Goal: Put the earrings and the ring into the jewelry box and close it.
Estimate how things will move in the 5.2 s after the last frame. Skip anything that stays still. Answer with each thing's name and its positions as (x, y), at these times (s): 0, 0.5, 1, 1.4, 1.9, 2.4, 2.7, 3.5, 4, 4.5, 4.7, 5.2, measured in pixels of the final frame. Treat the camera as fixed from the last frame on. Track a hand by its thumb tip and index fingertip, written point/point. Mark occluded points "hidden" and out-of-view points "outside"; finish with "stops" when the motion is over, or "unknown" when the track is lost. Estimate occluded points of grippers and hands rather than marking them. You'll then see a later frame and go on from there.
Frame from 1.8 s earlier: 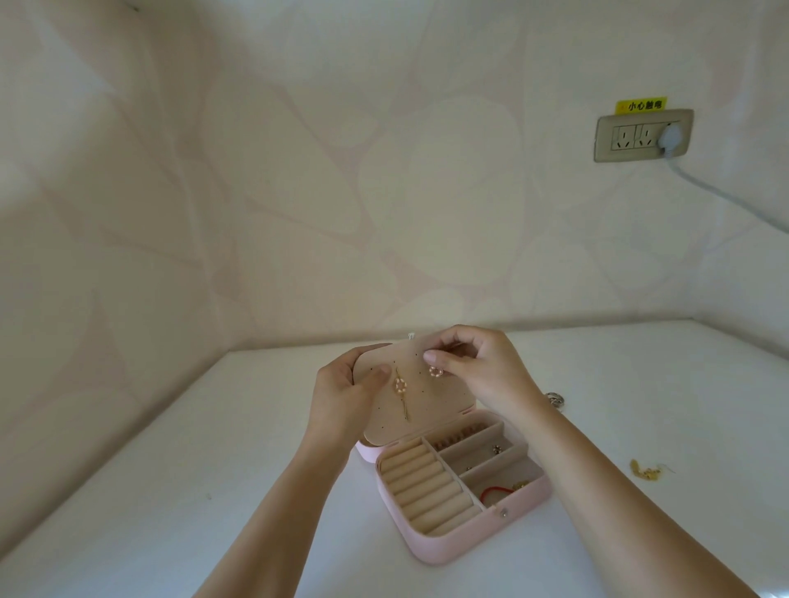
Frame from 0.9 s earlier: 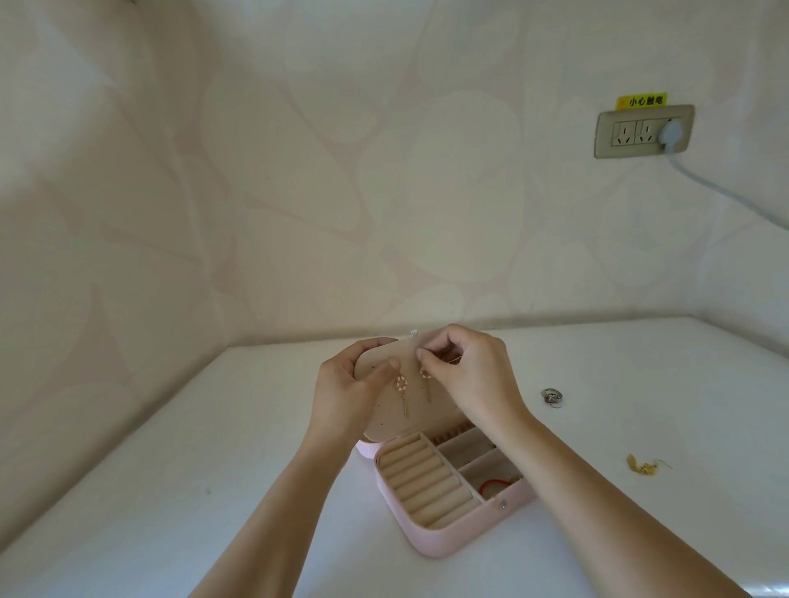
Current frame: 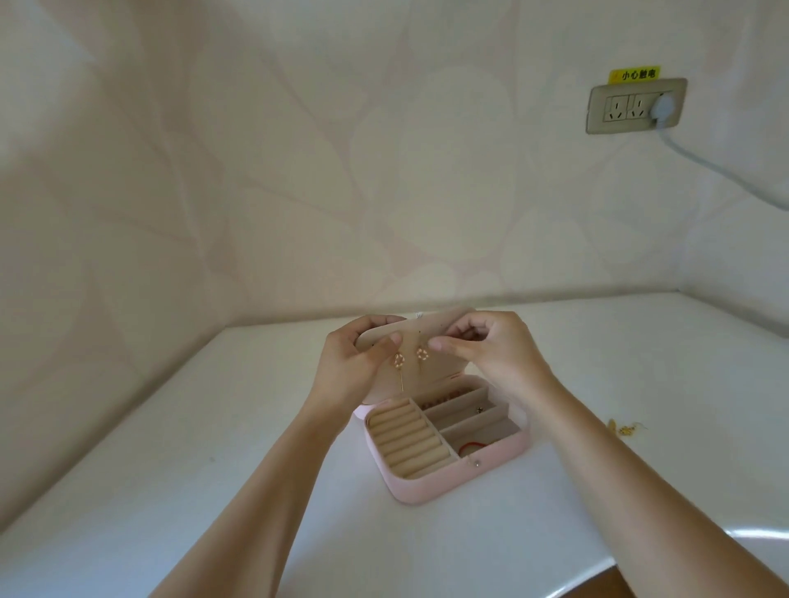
gold leaf drop earring: (623, 429) (602, 445) (580, 461) (578, 459) (555, 399) (457, 350) (447, 350) (448, 353) (452, 354) (452, 356) (436, 350) (436, 350)
left hand: (400, 336)/(405, 325) (407, 336)/(408, 333) (409, 337)/(408, 333) (406, 336)/(407, 331) (407, 337)/(406, 334) (404, 336)/(408, 331) (404, 335)/(409, 329) (405, 339)/(413, 329) (409, 342)/(417, 333) (409, 341)/(417, 335) (405, 337)/(412, 335) (395, 350)/(398, 350)
right hand: (426, 345)/(443, 345) (592, 435)/(591, 424) (602, 426)/(588, 426) (555, 434)/(589, 433) (555, 385)/(557, 389) (466, 336)/(473, 326) (449, 330)/(469, 330) (439, 332)/(451, 305) (443, 338)/(442, 329) (437, 340)/(448, 332) (435, 334)/(446, 332) (494, 316)/(495, 321)

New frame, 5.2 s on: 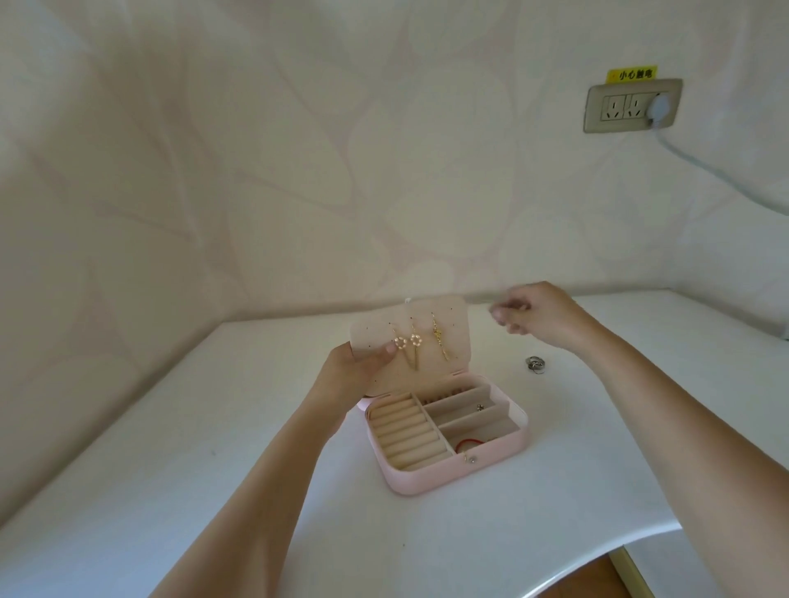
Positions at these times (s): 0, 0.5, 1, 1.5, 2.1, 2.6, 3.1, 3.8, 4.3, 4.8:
silver ring with stone: hidden (520, 368) (516, 373) (515, 365) (511, 351) (436, 344) (440, 347) (420, 341) (417, 328) (393, 394)
dark silver ring: hidden (522, 368) (515, 373) (514, 365) (511, 350) (440, 346) (441, 341) (424, 346) (418, 332) (449, 337)
left hand: (395, 346)/(397, 346) (382, 360)/(376, 365) (373, 358)/(374, 357) (373, 358)/(376, 356) (375, 365)/(361, 361) (440, 346)/(435, 338) (438, 348)/(434, 345) (417, 339)/(415, 333) (413, 330)/(416, 331) (396, 393)/(397, 395)
right hand: (492, 313)/(492, 318) (524, 380)/(527, 373) (514, 377)/(524, 372) (515, 375)/(523, 371) (511, 351)/(507, 349) (431, 348)/(434, 341) (445, 334)/(432, 328) (421, 342)/(417, 340) (418, 329)/(412, 327) (451, 331)/(446, 332)

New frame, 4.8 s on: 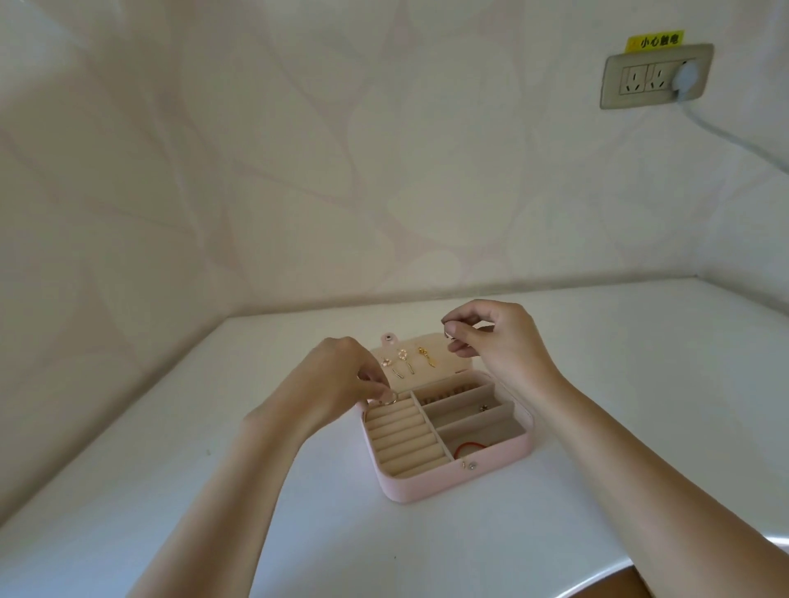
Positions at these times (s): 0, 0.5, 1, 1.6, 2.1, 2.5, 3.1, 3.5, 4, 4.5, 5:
dark silver ring: (449, 334) (444, 333) (444, 339) (437, 351) (427, 363) (394, 412) stops
thin silver ring: (522, 372) (522, 372) (522, 372) (522, 372) (522, 372) (522, 372) (522, 372) (522, 372) (522, 373) (522, 374) (441, 352)
left hand: (392, 394)/(394, 395) (388, 391)/(395, 394) (385, 395)/(390, 397) (396, 401)/(396, 392) (396, 401)/(404, 397) (360, 397)/(354, 392) (369, 382)/(362, 397) (385, 396)/(364, 400) (383, 398)/(363, 400) (385, 396)/(363, 398) (420, 371)/(419, 359)
right hand: (451, 327)/(446, 328) (443, 338)/(430, 326) (441, 345)/(443, 339) (439, 357)/(437, 340) (430, 363)/(424, 359) (389, 414)/(385, 403) (397, 412)/(385, 418) (411, 393)/(399, 392) (517, 378)/(525, 371) (517, 381)/(519, 368) (445, 349)/(445, 345)

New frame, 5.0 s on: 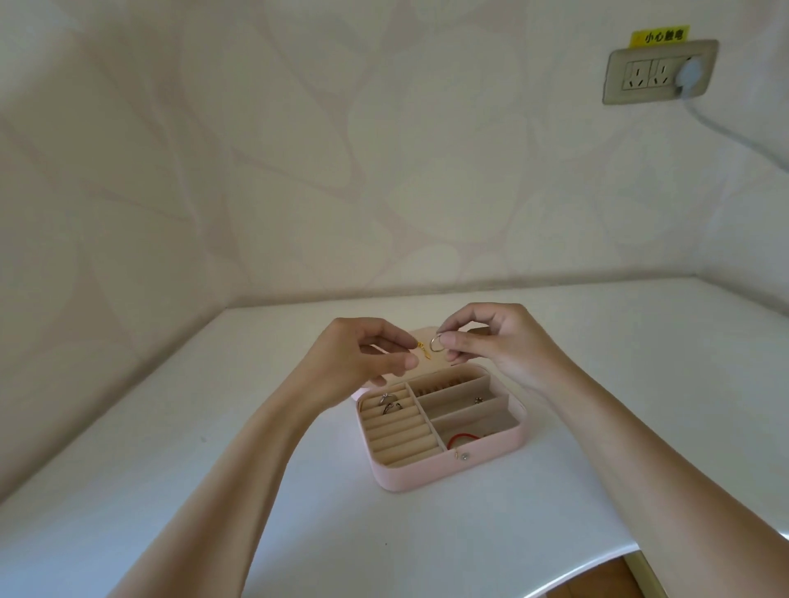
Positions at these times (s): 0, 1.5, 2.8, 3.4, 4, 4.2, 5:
thin silver ring: (436, 343) (404, 418) (405, 443) stops
small thin ring: hidden hidden (520, 377) (395, 420) (396, 430) (398, 429) (431, 447)
left hand: (416, 361)/(414, 349) (412, 417)/(402, 413) (366, 362)/(342, 391) (356, 364)/(337, 396) (366, 378)/(353, 388) (366, 383)/(358, 384) (399, 316)/(377, 297)
right hand: (441, 340)/(441, 337) (442, 361)/(435, 370) (518, 376)/(517, 369) (391, 422)/(388, 412) (394, 430)/(394, 427) (398, 431)/(398, 428) (495, 354)/(495, 329)

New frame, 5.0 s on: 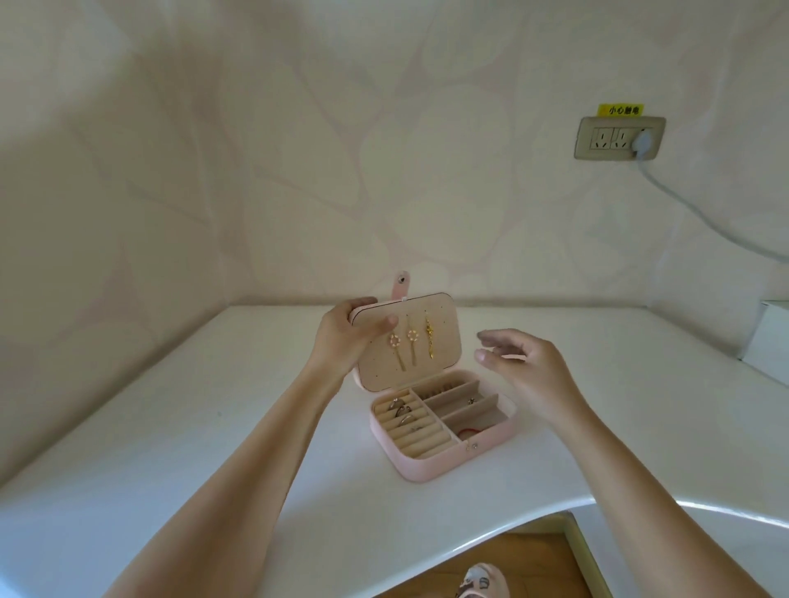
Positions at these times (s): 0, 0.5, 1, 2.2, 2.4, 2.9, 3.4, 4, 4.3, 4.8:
pink jewelry box: (434, 407) (456, 419) (453, 418) (436, 408) (435, 405) (438, 405) (437, 406) (454, 413) (462, 408) (461, 412)
left hand: (398, 318)/(380, 302) (461, 428)/(445, 378) (482, 439)/(441, 360) (439, 375)/(441, 371) (441, 367)/(444, 365) (444, 342)/(440, 337) (416, 356)/(428, 342) (420, 398)/(441, 351) (461, 442)/(451, 386) (484, 456)/(460, 367)
right hand: (473, 354)/(473, 334) (495, 458)/(488, 347) (493, 464)/(468, 385) (462, 447)/(451, 422) (457, 436)/(451, 431) (453, 352)/(457, 354) (435, 369)/(425, 377) (477, 407)/(451, 409) (544, 409)/(518, 419) (502, 425)/(480, 383)

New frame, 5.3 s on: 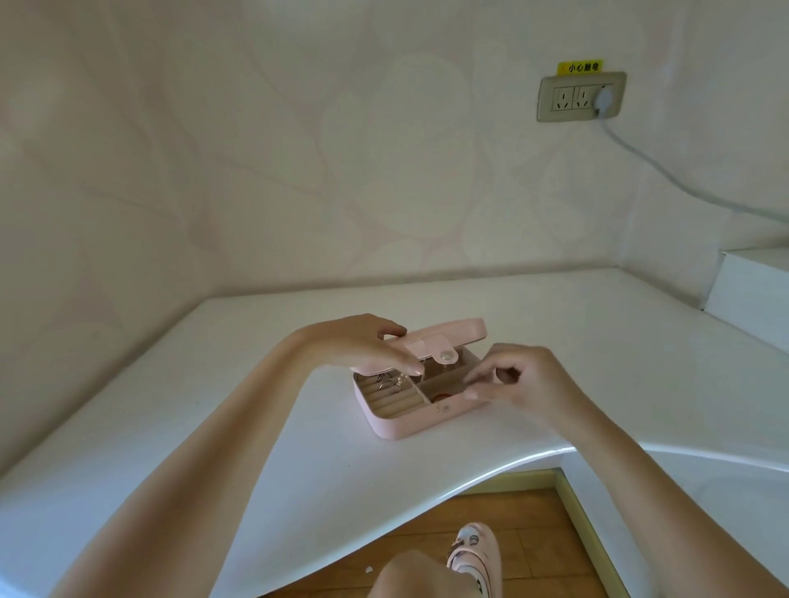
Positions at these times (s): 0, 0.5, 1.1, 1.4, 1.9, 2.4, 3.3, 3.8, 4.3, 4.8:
pink jewelry box: (422, 380) (419, 380) (432, 382) (423, 384) (423, 383) (424, 382) (327, 322) (269, 305) (248, 299) (224, 294)
left hand: (420, 369)/(408, 333) (425, 368)/(411, 335) (432, 402)/(414, 338) (430, 433)/(412, 336) (430, 427)/(417, 339) (433, 428)/(418, 338) (334, 342)/(296, 292) (266, 329)/(248, 276) (221, 318)/(187, 303) (223, 322)/(213, 310)
right hand: (463, 397)/(465, 385) (434, 405)/(425, 402) (501, 337)/(483, 322) (444, 417)/(421, 365) (442, 420)/(417, 357) (437, 414)/(414, 349) (394, 321)/(403, 294) (299, 268)/(309, 300) (268, 283)/(275, 294) (251, 297)/(256, 297)

